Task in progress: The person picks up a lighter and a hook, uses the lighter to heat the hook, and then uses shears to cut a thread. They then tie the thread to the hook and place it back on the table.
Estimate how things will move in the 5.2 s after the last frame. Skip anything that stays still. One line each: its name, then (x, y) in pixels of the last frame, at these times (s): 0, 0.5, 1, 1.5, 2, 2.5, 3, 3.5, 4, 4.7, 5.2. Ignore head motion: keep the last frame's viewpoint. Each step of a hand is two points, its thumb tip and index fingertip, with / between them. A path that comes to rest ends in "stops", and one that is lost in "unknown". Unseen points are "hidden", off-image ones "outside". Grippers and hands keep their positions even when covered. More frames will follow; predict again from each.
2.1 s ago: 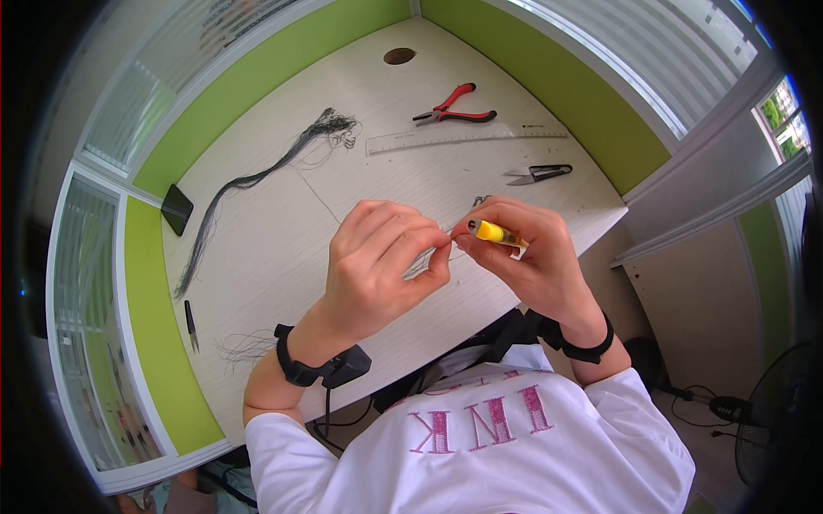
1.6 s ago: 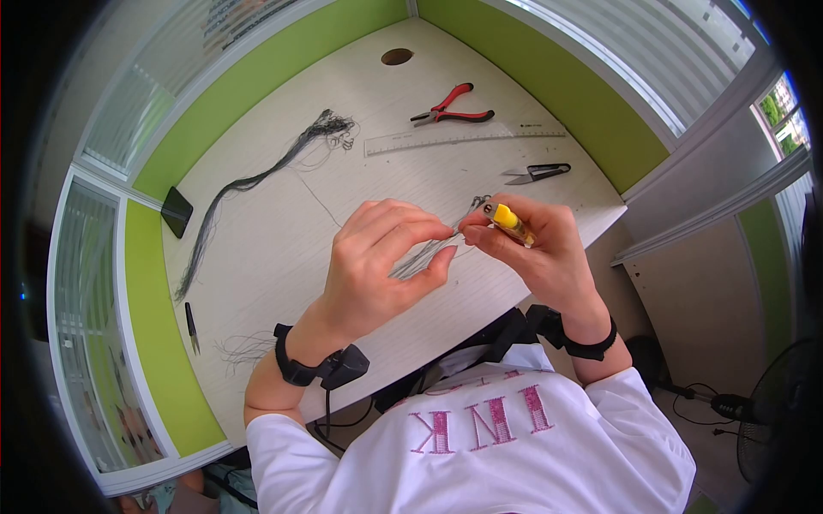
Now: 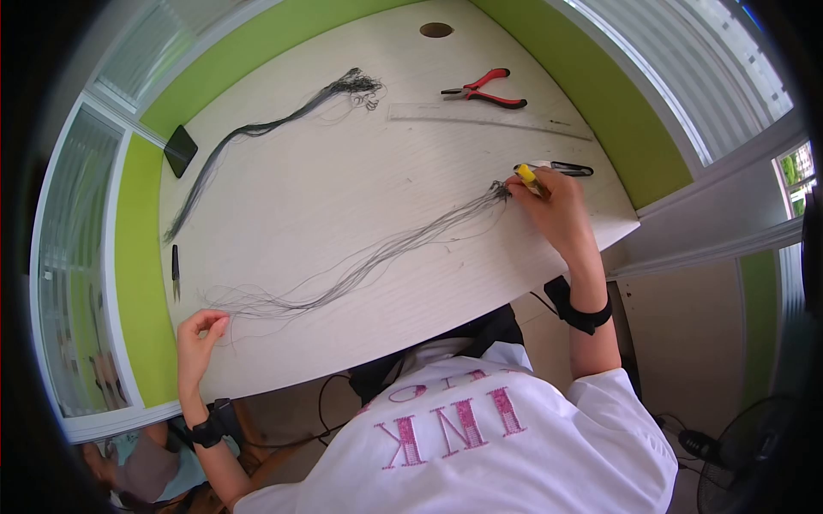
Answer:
yellow lighter: (531, 180) (544, 178) (547, 187) (542, 186) (539, 185) (537, 187) (538, 188) (500, 187) (612, 183) (496, 241) (507, 253)
fishing hook with thread: hidden hidden hidden hidden hidden (360, 71) (302, 29) (448, 189) (574, 171) (442, 265) (451, 266)
left hand: (225, 321)/(225, 321) (195, 280)/(185, 273) (337, 80)/(334, 78) (349, 72)/(344, 71) (349, 66)/(344, 65) (355, 73)/(354, 72) (299, 31)/(302, 31) (433, 197)/(435, 187) (293, 160)/(290, 159) (244, 275)/(234, 248) (439, 277)/(442, 270)
right hand: (517, 185)/(522, 185) (523, 182)/(523, 184) (525, 182)/(529, 189) (520, 183)/(531, 190) (519, 183)/(533, 189) (519, 186)/(529, 191) (519, 186)/(529, 191) (468, 192)/(464, 180) (583, 178)/(579, 180) (458, 268)/(449, 259) (468, 270)/(463, 259)

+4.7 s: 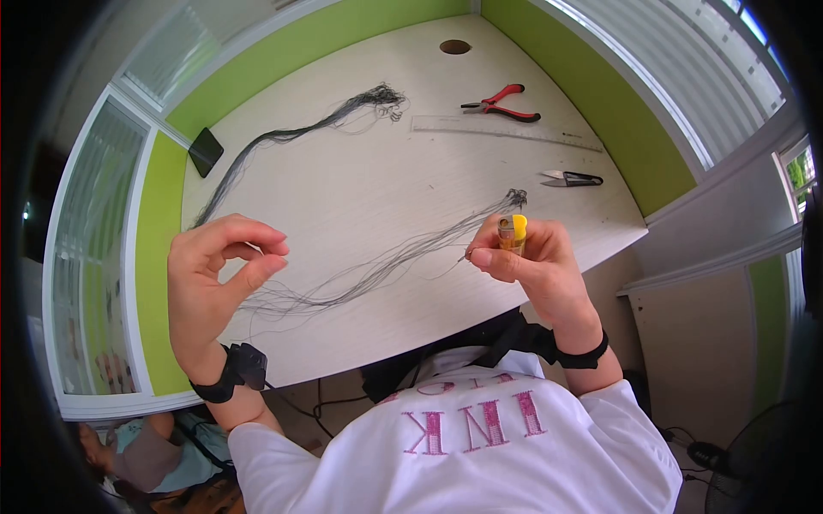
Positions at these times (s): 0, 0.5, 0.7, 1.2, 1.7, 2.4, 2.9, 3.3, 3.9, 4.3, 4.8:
yellow lighter: (513, 235) (532, 248) (530, 248) (518, 235) (515, 241) (516, 223) (533, 214) (530, 217) (492, 203) (499, 217) (497, 220)
fishing hook with thread: (464, 257) (473, 258) (474, 253) (470, 240) (470, 258) (454, 236) (450, 228) (446, 223) (454, 231) (454, 240) (456, 238)
left hand: (279, 258)/(272, 232) (462, 266)/(464, 261) (464, 264)/(466, 259) (454, 250)/(456, 246) (458, 268)/(468, 258) (444, 247)/(447, 236) (437, 237)/(449, 227) (436, 230)/(451, 234) (442, 237)/(455, 244) (441, 253)/(439, 247) (444, 243)/(455, 252)
right hand: (479, 259)/(471, 252) (488, 262)/(483, 252) (489, 259)/(483, 247) (484, 247)/(481, 235) (485, 255)/(480, 248) (489, 238)/(488, 226) (536, 226)/(540, 209) (516, 229)/(520, 213) (468, 227)/(461, 227) (466, 228)/(475, 234) (470, 233)/(470, 234)

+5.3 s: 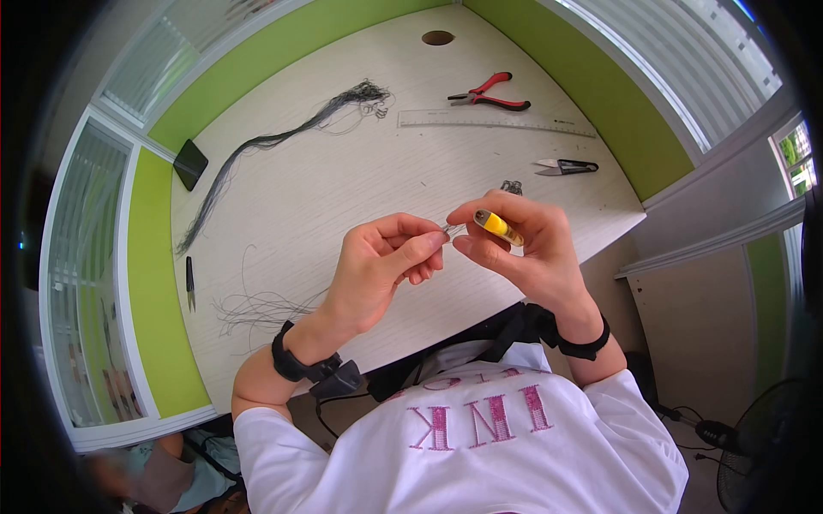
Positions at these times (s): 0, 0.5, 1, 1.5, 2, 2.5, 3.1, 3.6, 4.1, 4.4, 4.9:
yellow lighter: (498, 227) (499, 234) (506, 227) (554, 213) (566, 220) stops
black-handled thread snips: (567, 167) (567, 167) (567, 167) (567, 167) (569, 168) (472, 246) (489, 228) (448, 255) stops
fishing hook with thread: (447, 230) (446, 234) (442, 228) (437, 223) (430, 228) (417, 229) (426, 235) (418, 231) (419, 237) (419, 237) (424, 243)
left hand: (432, 237)/(442, 236) (440, 248)/(447, 238) (432, 236)/(438, 225) (427, 230)/(435, 223) (423, 242)/(424, 241) (414, 235)/(407, 239) (421, 245)/(420, 249) (414, 242)/(409, 243) (415, 248)/(407, 248) stops
right hand: (467, 239)/(460, 227) (460, 240)/(459, 236) (467, 236)/(469, 222) (557, 223)/(560, 203) (579, 185)/(572, 164) (454, 264)/(449, 266) (450, 235)/(447, 236) (459, 255)/(441, 297) (453, 258)/(438, 295) (451, 257)/(441, 296) (455, 252)/(448, 306)

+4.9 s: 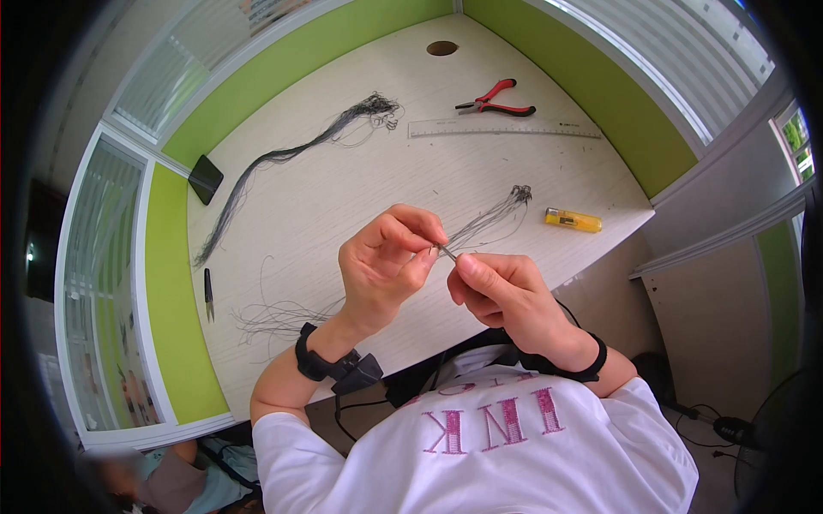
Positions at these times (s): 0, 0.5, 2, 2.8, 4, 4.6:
black-handled thread snips: (455, 258) (465, 258) (470, 260) (476, 264) (510, 245) (507, 244)
fishing hook with thread: (436, 247) (442, 246) (448, 246) (450, 244) (461, 237) (463, 243)
left hand: (429, 251)/(418, 257) (434, 254)/(429, 250) (433, 251)/(435, 250) (437, 252)/(438, 251) (446, 248)/(458, 235) (452, 256)/(459, 243)
right hand: (466, 254)/(462, 306) (478, 251)/(466, 306) (473, 247)/(483, 304) (476, 243)/(488, 301) (478, 254)/(476, 229) (479, 255)/(479, 233)

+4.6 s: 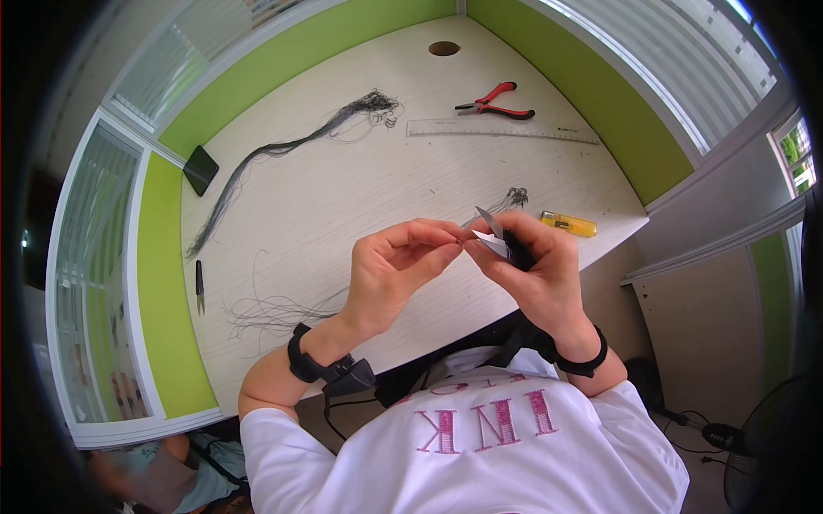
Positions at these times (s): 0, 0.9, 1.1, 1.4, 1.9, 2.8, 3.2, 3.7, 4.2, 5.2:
yellow lighter: (568, 225) (568, 225) (568, 225) (568, 225) (568, 225) (568, 225) (568, 225) (567, 227) (531, 230) (490, 244)
black-handled thread snips: (507, 244) (500, 243) (499, 245) (503, 246) (584, 191) (591, 192) stops
left hand: (450, 254)/(457, 241) (456, 264)/(461, 250) (454, 264)/(461, 251) (451, 257)/(457, 247) (438, 241)/(448, 242) (446, 251)/(455, 241) (443, 249)/(451, 238) stops
right hand: (477, 255)/(477, 232) (478, 256)/(474, 240) (477, 261)/(474, 243) (479, 262)/(479, 244) (578, 198)/(588, 181) (472, 251)/(471, 235) (476, 247)/(482, 238) (571, 236)/(576, 221) (546, 215)/(513, 227) (497, 207)/(496, 263)

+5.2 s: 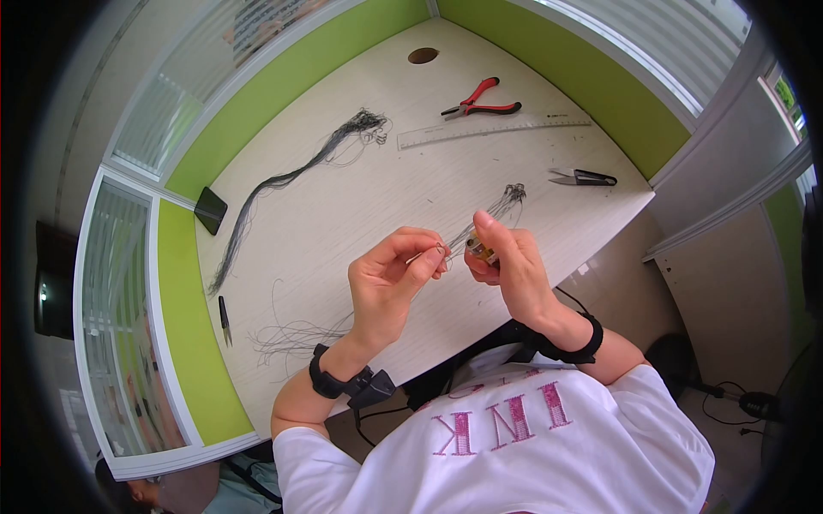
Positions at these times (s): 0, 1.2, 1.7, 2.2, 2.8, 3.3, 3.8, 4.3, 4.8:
yellow lighter: (482, 249) (481, 257) (483, 255) (473, 257) (490, 244) (489, 250) (477, 256) (494, 250) (489, 269)
fishing hook with thread: (444, 248) (447, 250) (447, 250) (450, 251) (449, 249) (450, 248) (453, 252) (456, 254) (460, 259)
left hand: (435, 255)/(439, 246) (438, 255)/(444, 249) (440, 258)/(445, 250) (442, 260)/(446, 251) (440, 258)/(448, 252) (440, 253)/(451, 252) (446, 258)/(456, 257) (446, 262)/(459, 261) (449, 265)/(461, 262)
right hand: (482, 212)/(491, 267) (479, 219)/(490, 271) (482, 220)/(493, 271) (473, 225)/(483, 273) (461, 254)/(457, 245) (474, 253)/(466, 234) (472, 260)/(468, 240) (488, 253)/(477, 237) (479, 266)/(472, 249)

